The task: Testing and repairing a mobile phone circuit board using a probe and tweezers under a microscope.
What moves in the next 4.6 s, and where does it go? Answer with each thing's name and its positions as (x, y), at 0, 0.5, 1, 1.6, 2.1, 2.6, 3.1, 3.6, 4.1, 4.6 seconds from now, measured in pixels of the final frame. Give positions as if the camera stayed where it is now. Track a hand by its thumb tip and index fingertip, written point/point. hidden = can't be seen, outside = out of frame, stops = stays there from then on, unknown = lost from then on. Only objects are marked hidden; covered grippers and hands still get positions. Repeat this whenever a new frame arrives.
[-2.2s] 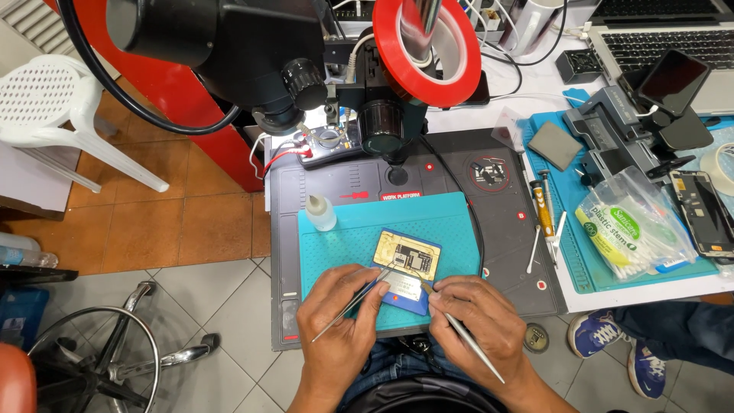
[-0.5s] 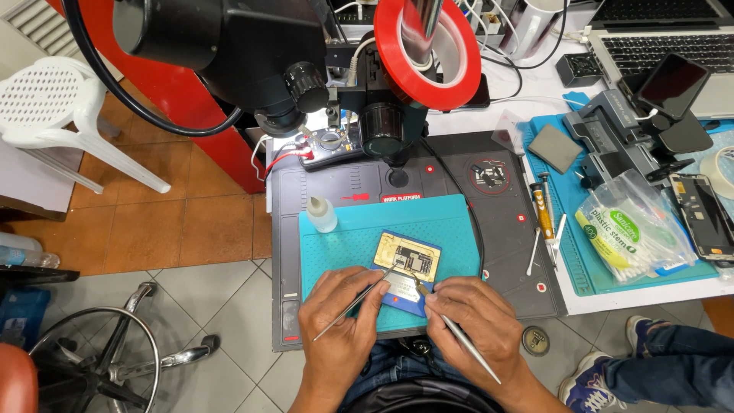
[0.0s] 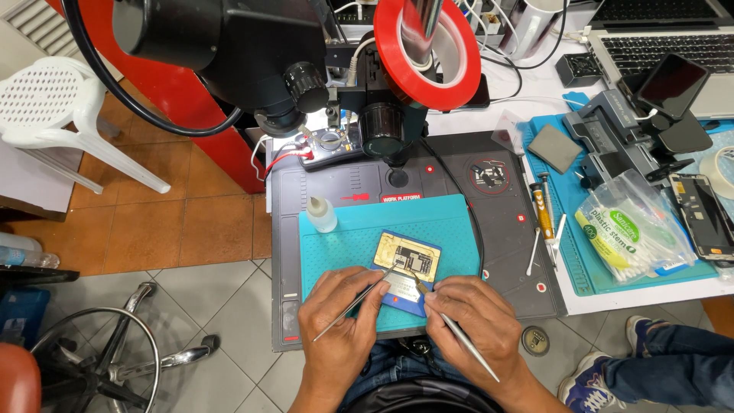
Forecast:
silver-handled probe tool: (458, 332) (458, 332) (478, 344) (486, 339) (485, 340) (473, 340) (468, 342) stops
right hand: (426, 301)/(428, 301) (426, 302)/(427, 300) (447, 318)/(449, 307) (460, 316)/(467, 312) (458, 315)/(464, 313) (447, 314)/(444, 313) stops

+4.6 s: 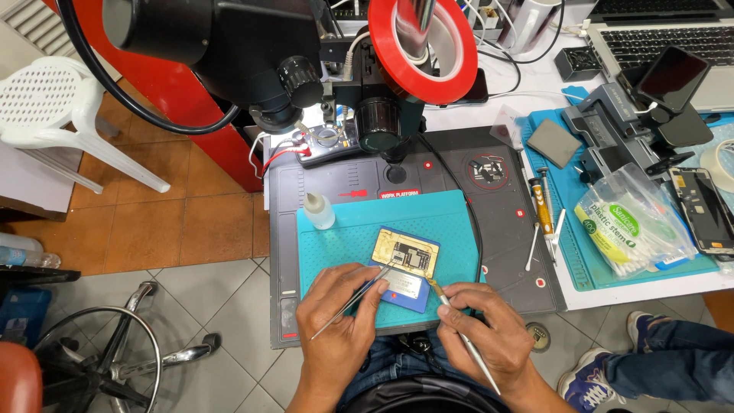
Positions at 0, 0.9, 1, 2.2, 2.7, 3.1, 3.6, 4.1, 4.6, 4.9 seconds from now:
silver-handled probe tool: (464, 336) (463, 327) (463, 325) (456, 321) stops
right hand: (444, 311)/(442, 310) (431, 310)/(439, 300) (429, 307)/(437, 298) (425, 302)/(430, 296) stops

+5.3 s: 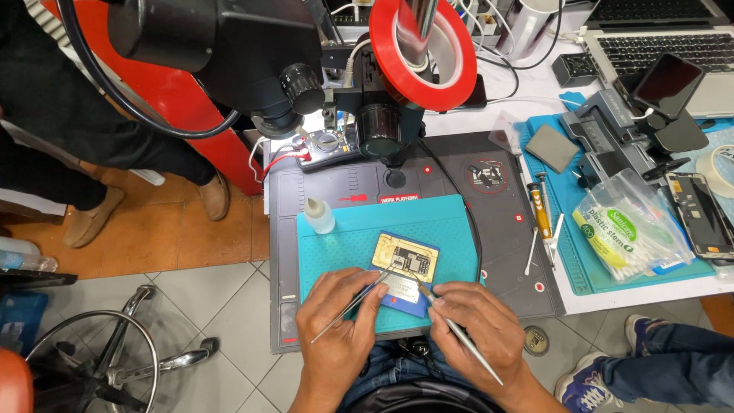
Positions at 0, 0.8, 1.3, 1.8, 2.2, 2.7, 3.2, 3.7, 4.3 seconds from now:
metal tweezers: (349, 307) (349, 308) (348, 308) (349, 308) (349, 307) (346, 323) (350, 318) (342, 304) (343, 303)
silver-handled probe tool: (460, 333) (463, 331) (459, 327) (457, 328) (486, 325) (457, 287) (448, 297) (471, 339) (483, 317)
blue and gold holder with circuit board: (403, 273) (403, 273) (403, 273) (403, 273) (403, 273) (403, 274) (406, 284) (391, 287) (391, 286)
right hand: (431, 311)/(435, 306) (431, 314)/(437, 302) (427, 309)/(434, 300) (425, 308)/(434, 301) (451, 303)/(454, 293) (415, 336)/(436, 248) (393, 333)/(447, 262) (432, 330)/(452, 297) (445, 299)/(446, 292)

